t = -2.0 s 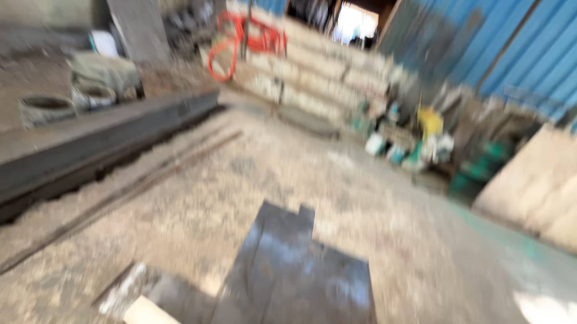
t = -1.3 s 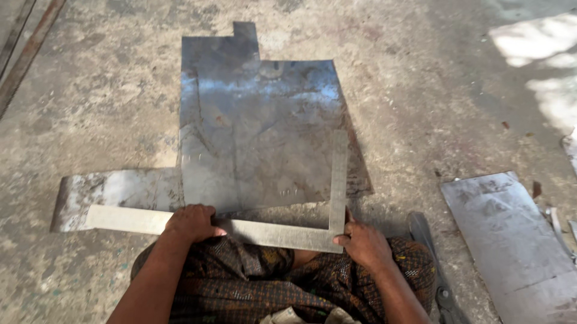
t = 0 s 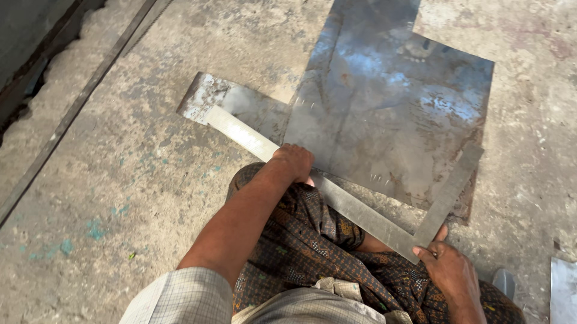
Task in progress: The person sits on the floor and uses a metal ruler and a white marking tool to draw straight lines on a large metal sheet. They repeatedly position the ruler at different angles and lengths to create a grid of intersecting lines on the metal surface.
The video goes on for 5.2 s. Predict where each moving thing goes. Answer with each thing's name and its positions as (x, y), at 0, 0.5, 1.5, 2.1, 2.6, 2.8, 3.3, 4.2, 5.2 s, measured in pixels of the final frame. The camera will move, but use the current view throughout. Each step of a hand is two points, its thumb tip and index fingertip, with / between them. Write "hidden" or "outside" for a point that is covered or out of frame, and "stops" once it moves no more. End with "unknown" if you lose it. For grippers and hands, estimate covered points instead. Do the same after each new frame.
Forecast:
L-shaped steel ruler: (338, 200) (335, 192) (327, 201) (339, 185) (343, 178) (345, 179) (334, 184) (341, 202) (399, 169)
left hand: (311, 186)/(303, 164) (301, 177)/(300, 158) (297, 178)/(302, 164) (312, 183)/(309, 151) (316, 181)/(309, 144) (317, 183)/(310, 143) (311, 190)/(300, 154) (298, 196)/(301, 167) (363, 157)/(363, 139)
right hand: (416, 249)/(427, 253) (403, 249)/(416, 255) (382, 250)/(400, 263) (420, 242)/(434, 249) (446, 236)/(459, 239) (447, 239)/(456, 247) (434, 237)/(446, 238) (435, 249)/(434, 248) (469, 208)/(468, 209)

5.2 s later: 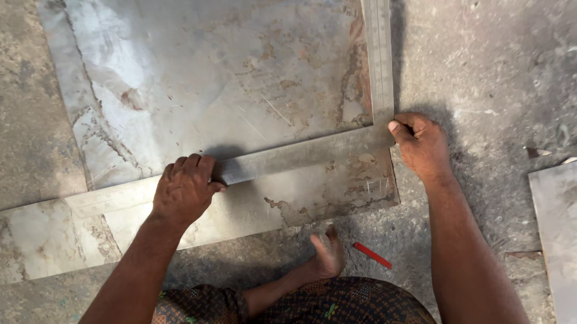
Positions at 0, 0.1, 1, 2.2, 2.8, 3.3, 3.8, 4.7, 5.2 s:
L-shaped steel ruler: (275, 159) (278, 158) (276, 167) (252, 182) (278, 175) stops
small white chalk piece: hidden hidden hidden hidden hidden (411, 201) (405, 202) (413, 195) (392, 169)
left hand: (224, 188)/(207, 167) (223, 187)/(207, 164) (224, 194)/(205, 166) (210, 206)/(200, 178) (216, 206)/(197, 178) (215, 205)/(194, 180) (213, 204)/(199, 176) (214, 202)/(202, 170) (216, 203)/(204, 170)
right hand: (392, 125)/(394, 121) (393, 126)/(394, 122) (386, 178)/(453, 146) (370, 154)/(395, 128) (392, 149)/(389, 143) (412, 207)/(413, 196) (407, 206)/(407, 201) (415, 199)/(416, 194) (397, 174)/(399, 169)

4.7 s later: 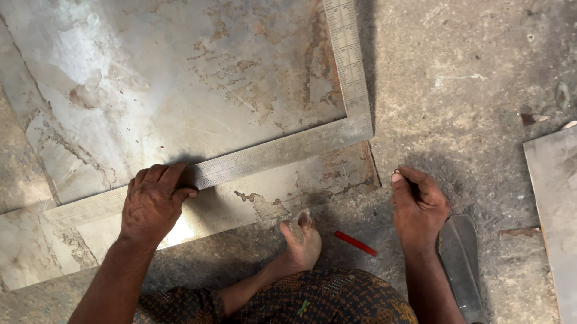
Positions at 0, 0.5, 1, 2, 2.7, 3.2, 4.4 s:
small white chalk piece: (396, 172) (373, 146) (367, 142) (371, 156) (376, 137) (380, 123) (396, 131)
right hand: (398, 176)/(399, 170) (377, 151)/(379, 145) (370, 148)/(373, 142) (380, 157)/(377, 155) (381, 151)/(381, 152) (387, 127)/(388, 124) (397, 129)/(400, 130)

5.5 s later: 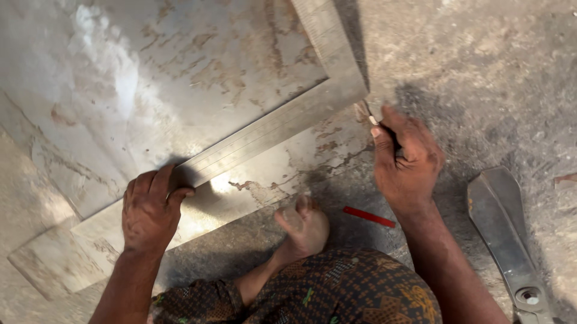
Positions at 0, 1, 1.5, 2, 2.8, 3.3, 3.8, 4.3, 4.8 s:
L-shaped steel ruler: (252, 140) (255, 147) (254, 149) (254, 148) (255, 148) (247, 155) stops
small white chalk piece: (373, 121) (362, 122) (378, 117) (365, 119) (352, 116) (363, 142) (353, 123) (345, 138) (338, 129)
right hand: (379, 127)/(383, 111) (370, 128)/(370, 120) (384, 122)/(383, 119) (371, 121)/(370, 122) (362, 124)/(359, 122) (373, 135)/(373, 138) (363, 128)/(359, 124) (357, 143)/(357, 140) (348, 137)/(345, 133)

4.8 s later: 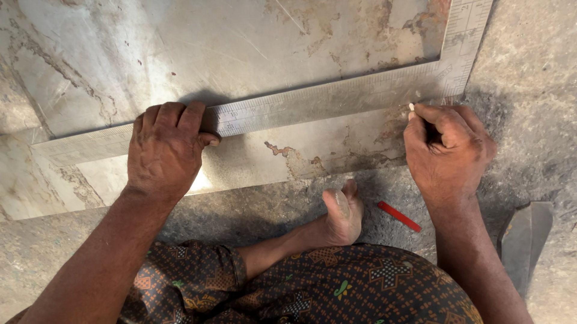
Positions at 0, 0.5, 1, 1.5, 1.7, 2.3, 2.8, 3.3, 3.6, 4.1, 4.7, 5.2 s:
L-shaped steel ruler: (290, 107) (289, 107) (288, 108) (287, 107) (285, 106) (251, 114) (236, 120) (235, 118) (249, 119) (234, 128) (254, 117) (253, 104)
small white chalk piece: (411, 107) (411, 106) (413, 122) (412, 107) (421, 98) (451, 66) (417, 72) outside (473, 121) (285, 187) hidden hidden
left hand: (218, 142)/(196, 104) (218, 143)/(198, 104) (219, 143)/(198, 104) (219, 142)/(197, 106) (219, 141)/(199, 105) (189, 146)/(169, 110) (181, 154)/(162, 113) (181, 153)/(162, 111) (190, 148)/(174, 128) (192, 142)/(191, 118) (201, 143)/(186, 116) (183, 147)/(160, 120)
right hand: (418, 119)/(419, 114) (418, 119)/(418, 117) (425, 126)/(426, 126) (419, 114)/(420, 111) (424, 119)/(424, 119) (459, 82)/(464, 70) (423, 78)/(428, 74) outside (564, 145)/(558, 138) (292, 195)/(292, 184) (226, 222)/(229, 211) (183, 244)/(193, 235)

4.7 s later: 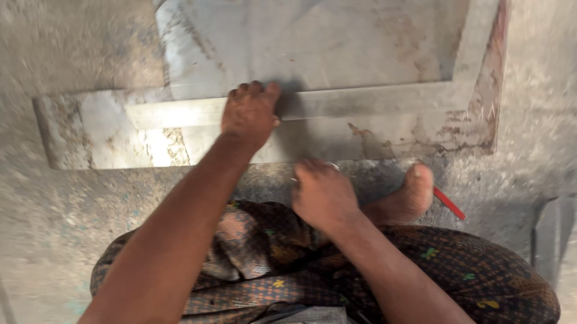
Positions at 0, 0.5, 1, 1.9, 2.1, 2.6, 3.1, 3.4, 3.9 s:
L-shaped steel ruler: (329, 103) (327, 94) (323, 99) (313, 97) (318, 97) (322, 90) (321, 92) (328, 96) (310, 97)
left hand: (275, 119)/(269, 93) (263, 118)/(250, 90) (267, 116)/(254, 90) (261, 105)/(258, 92) (268, 116)/(257, 88) (264, 112)/(251, 87) (267, 112)/(254, 85) (265, 104)/(264, 83) (263, 102)/(263, 85)
right hand: (300, 186)/(303, 177) (266, 195)/(272, 191) (294, 162)/(293, 158) (349, 122)/(349, 118) (347, 119)/(350, 114) (344, 116)/(347, 113) (345, 116)/(349, 114) (350, 122)/(351, 120) (358, 122)/(353, 119)

